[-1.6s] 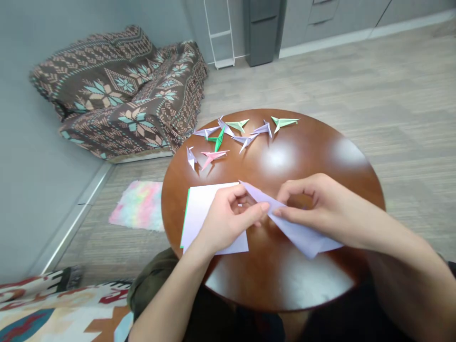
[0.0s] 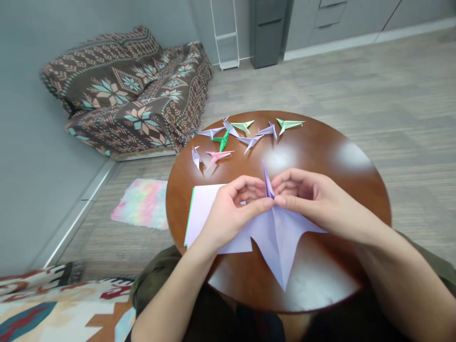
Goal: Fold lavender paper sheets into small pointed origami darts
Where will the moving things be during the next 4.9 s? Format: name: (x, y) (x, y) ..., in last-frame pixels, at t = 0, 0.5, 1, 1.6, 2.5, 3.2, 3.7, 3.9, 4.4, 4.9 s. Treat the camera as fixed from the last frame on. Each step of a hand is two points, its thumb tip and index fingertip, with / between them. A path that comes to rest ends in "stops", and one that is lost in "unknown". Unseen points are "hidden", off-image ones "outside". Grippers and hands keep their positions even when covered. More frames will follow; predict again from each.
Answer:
creased lavender paper sheet: (279, 233) (290, 247) (273, 243) (277, 245) (281, 221) (275, 202) (275, 194) (273, 200) (270, 200) (268, 202)
left hand: (278, 207)/(267, 191) (276, 202)/(270, 207) (272, 195)/(264, 202) (275, 203)/(270, 199) (270, 199)/(266, 197) (252, 195)/(248, 173) (255, 189)/(253, 181) (256, 193)/(255, 184) (251, 194)/(250, 185) (252, 194)/(257, 183)
right hand: (271, 206)/(272, 193) (269, 206)/(280, 209) (265, 213)/(275, 219) (264, 208)/(273, 213) (270, 188)/(271, 190) (283, 178)/(286, 186) (285, 168)/(291, 185) (283, 176)/(283, 174) (285, 173)/(282, 185) (280, 184)/(280, 187)

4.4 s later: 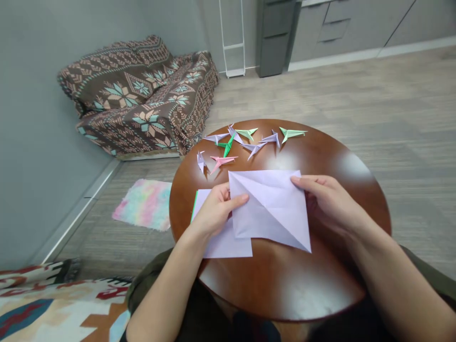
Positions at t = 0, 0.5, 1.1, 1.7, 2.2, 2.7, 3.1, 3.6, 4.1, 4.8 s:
creased lavender paper sheet: (271, 206) (270, 208) (274, 208) (273, 200) (272, 192) (267, 193) (262, 188) (259, 186) (259, 188) (268, 187)
left hand: (254, 199)/(253, 191) (255, 200)/(260, 189) (262, 206)/(264, 198) (249, 188)/(243, 170) (254, 198)/(245, 178) (244, 188)/(240, 186) (243, 185)/(231, 162) (252, 190)/(242, 168) (248, 188)/(236, 163) (244, 189)/(239, 173)
right hand: (286, 181)/(284, 192) (282, 191)/(282, 194) (290, 175)/(285, 187) (299, 173)/(299, 170) (299, 178)/(300, 170) (297, 180)/(301, 173) (291, 186)/(295, 173) (289, 188)/(290, 173) (288, 189)/(288, 177) (292, 182)/(292, 173)

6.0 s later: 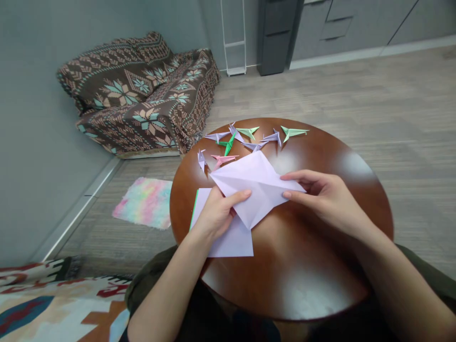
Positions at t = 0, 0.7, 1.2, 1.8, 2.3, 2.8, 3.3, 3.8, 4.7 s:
creased lavender paper sheet: (254, 186) (280, 221) (257, 202) (260, 195) (263, 196) (253, 201) (245, 208) (258, 254) (272, 257)
left hand: (255, 190)/(246, 171) (292, 207)/(296, 176) (244, 173)/(259, 166) (242, 174)/(244, 157) (235, 166)/(247, 154) (236, 166)/(244, 158) (259, 182)/(261, 166) (288, 255)/(299, 243) (290, 258)/(292, 231)
right hand: (282, 194)/(280, 181) (288, 194)/(285, 164) (264, 199)/(271, 187) (268, 190)/(277, 180) (268, 194)/(263, 189) (265, 212)/(242, 205) (254, 234)/(244, 219) (284, 223)/(280, 225) (299, 228)/(302, 233)

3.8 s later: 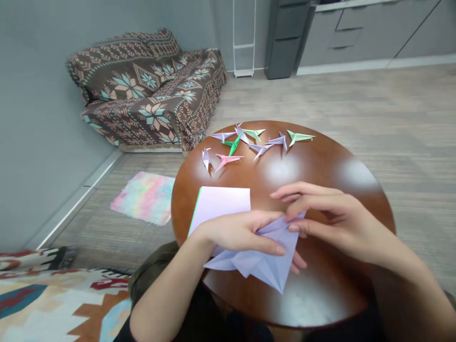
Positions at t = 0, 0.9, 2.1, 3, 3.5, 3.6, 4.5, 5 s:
creased lavender paper sheet: (262, 256) (276, 260) (283, 213) (292, 248) (295, 255) (288, 256) (297, 246) (281, 223)
left hand: (294, 259)/(304, 247) (295, 262)/(297, 235) (291, 204)/(272, 186) (281, 190)/(287, 200) (294, 205)/(287, 210) (294, 206)/(287, 210) (279, 197)/(273, 207) (291, 198)/(289, 208)
right hand: (290, 227)/(286, 228) (305, 232)/(307, 238) (282, 208)/(273, 199) (282, 233)/(281, 237) (283, 220)/(283, 232) (281, 224)/(281, 233) (277, 215)/(290, 222) (287, 201)/(297, 212)

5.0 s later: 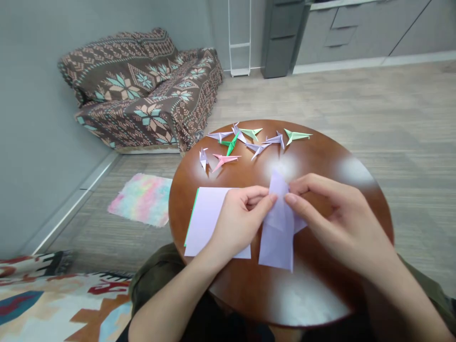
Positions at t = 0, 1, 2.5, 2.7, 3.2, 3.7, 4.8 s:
creased lavender paper sheet: (279, 223) (273, 258) (276, 255) (276, 250) (290, 249) (298, 267) (291, 258)
left hand: (289, 197)/(287, 208) (304, 253)/(284, 251) (298, 254)/(282, 232) (302, 246)/(285, 228) (295, 207)/(283, 207) (286, 200)/(278, 209) (288, 200)/(276, 207)
right hand: (285, 200)/(295, 212) (285, 236)/(303, 237) (292, 225)/(308, 223) (290, 212)/(295, 191) (278, 222)/(275, 222) (279, 238)/(279, 236) (275, 236)/(279, 238)

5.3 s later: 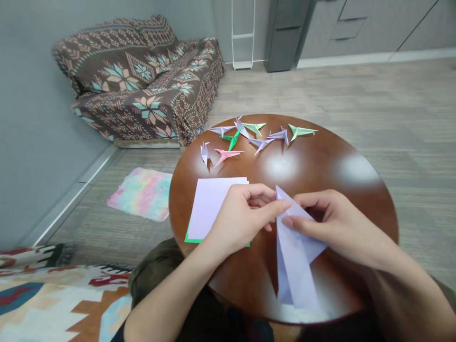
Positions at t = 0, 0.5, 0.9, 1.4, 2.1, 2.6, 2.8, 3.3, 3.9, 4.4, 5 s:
creased lavender paper sheet: (296, 249) (295, 250) (296, 248) (293, 246) (295, 251) (280, 239) (276, 256) (272, 261) (281, 256) (292, 237) (292, 234)
left hand: (303, 210)/(281, 215) (296, 198)/(279, 205) (298, 199)/(283, 204) (297, 205)/(284, 207) (291, 198)/(281, 200) (291, 204)/(287, 205) (300, 222)/(297, 221) (303, 225)/(300, 232) (307, 218)/(296, 219) (296, 194)/(282, 202) (298, 212)/(283, 210)
right hand: (280, 228)/(277, 228) (280, 231)/(274, 228) (279, 227)/(280, 229) (277, 224)/(270, 223) (277, 229)/(277, 229) (282, 217)/(287, 223) (294, 203)/(295, 208) (292, 210)/(297, 215) (296, 195)/(298, 206) (280, 220)/(272, 222) (281, 221)/(280, 226)

